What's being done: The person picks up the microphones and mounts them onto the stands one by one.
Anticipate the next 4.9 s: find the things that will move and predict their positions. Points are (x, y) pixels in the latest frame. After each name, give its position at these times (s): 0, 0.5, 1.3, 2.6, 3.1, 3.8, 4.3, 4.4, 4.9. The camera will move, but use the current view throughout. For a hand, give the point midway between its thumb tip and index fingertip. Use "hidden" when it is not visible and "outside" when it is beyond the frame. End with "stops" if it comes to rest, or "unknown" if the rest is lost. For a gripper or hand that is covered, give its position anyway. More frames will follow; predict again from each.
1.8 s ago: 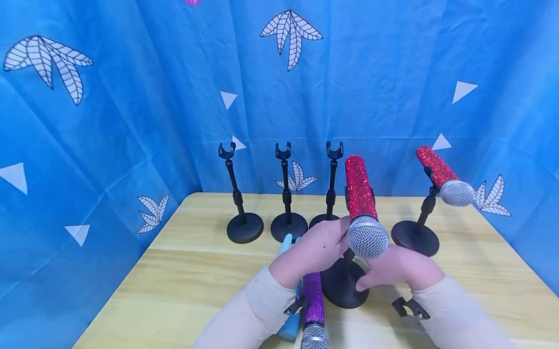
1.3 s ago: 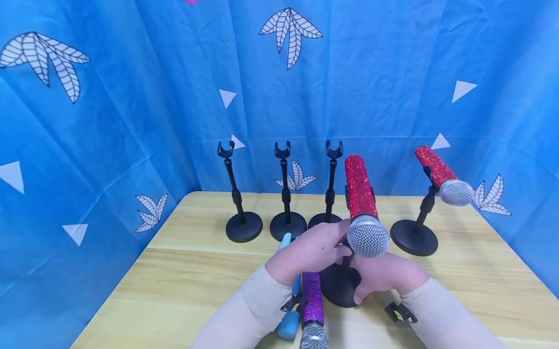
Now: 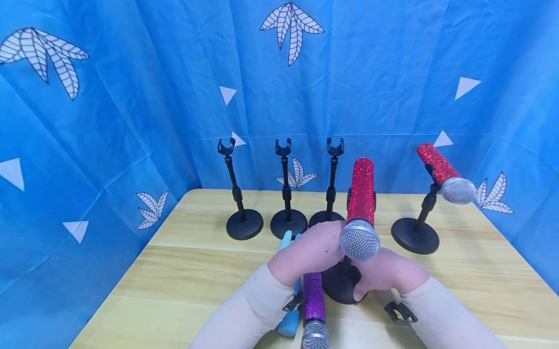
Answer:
red glitter microphone: (362, 207) (362, 207) (362, 211) (362, 214) (361, 215) (358, 219) stops

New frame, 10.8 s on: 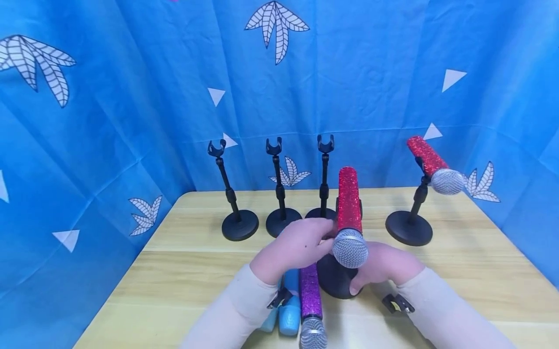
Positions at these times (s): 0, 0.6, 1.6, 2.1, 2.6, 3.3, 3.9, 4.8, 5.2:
red glitter microphone: (349, 215) (348, 215) (362, 197) (377, 180) (378, 169) stops
black microphone stand: (341, 269) (339, 270) (353, 249) (366, 220) (368, 205) (369, 202) stops
left hand: (335, 240) (330, 280) (344, 267) (357, 252) (360, 239) (357, 237) (359, 231) (294, 224) (292, 217)
right hand: (346, 275) (347, 286) (355, 269) (363, 250) (366, 235) (366, 232) (365, 235) (322, 274) (316, 274)

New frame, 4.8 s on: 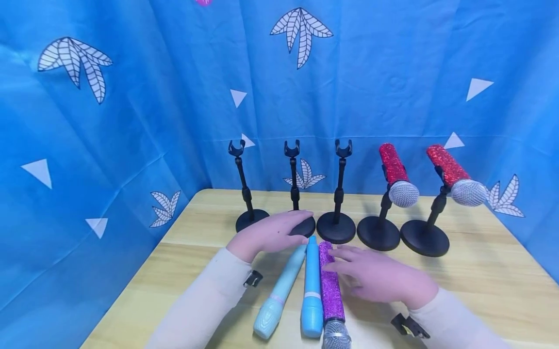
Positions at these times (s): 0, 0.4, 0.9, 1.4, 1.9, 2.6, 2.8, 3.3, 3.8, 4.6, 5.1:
purple glitter microphone: (331, 297) (329, 296) (348, 296) (367, 260) (376, 250) (379, 209) (380, 197) (369, 153) (346, 147) (342, 155) (340, 155)
black microphone stand: (339, 195) (339, 195) (339, 195) (340, 194) (341, 204) (335, 221) (334, 224) stops
left hand: (308, 226) (306, 219) (329, 197) (343, 175) (343, 191) (339, 211) (338, 213) (335, 216) stops
right hand: (334, 278) (327, 277) (344, 277) (359, 257) (364, 252) (352, 208) (354, 193) (346, 154) (325, 157) (322, 157) (327, 160)

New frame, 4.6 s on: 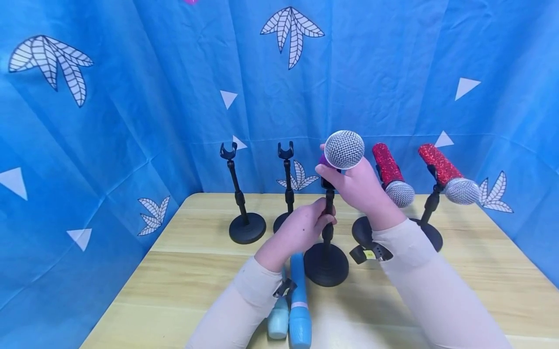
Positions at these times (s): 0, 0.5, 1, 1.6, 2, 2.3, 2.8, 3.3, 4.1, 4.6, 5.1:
purple glitter microphone: (338, 156) (336, 156) (339, 162) (335, 154) (331, 175) (327, 185) (334, 193) stops
black microphone stand: (328, 230) (328, 230) (329, 230) (328, 230) (328, 230) (328, 231) (327, 236) (328, 235) (327, 239) stops
right hand: (317, 158) (322, 161) (320, 165) (323, 173) (320, 174) (321, 173) (318, 180) (323, 180) (328, 245) (330, 269) (330, 268)

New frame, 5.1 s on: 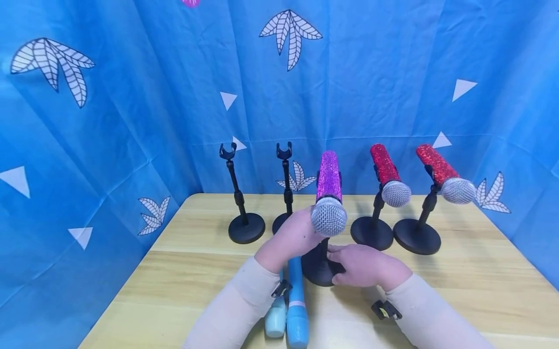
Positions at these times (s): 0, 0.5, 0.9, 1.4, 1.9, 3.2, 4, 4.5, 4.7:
purple glitter microphone: (329, 192) (328, 197) (329, 198) (331, 206) (333, 212) (327, 212) stops
black microphone stand: (324, 242) (323, 247) (323, 247) (323, 248) (323, 247) (322, 263) stops

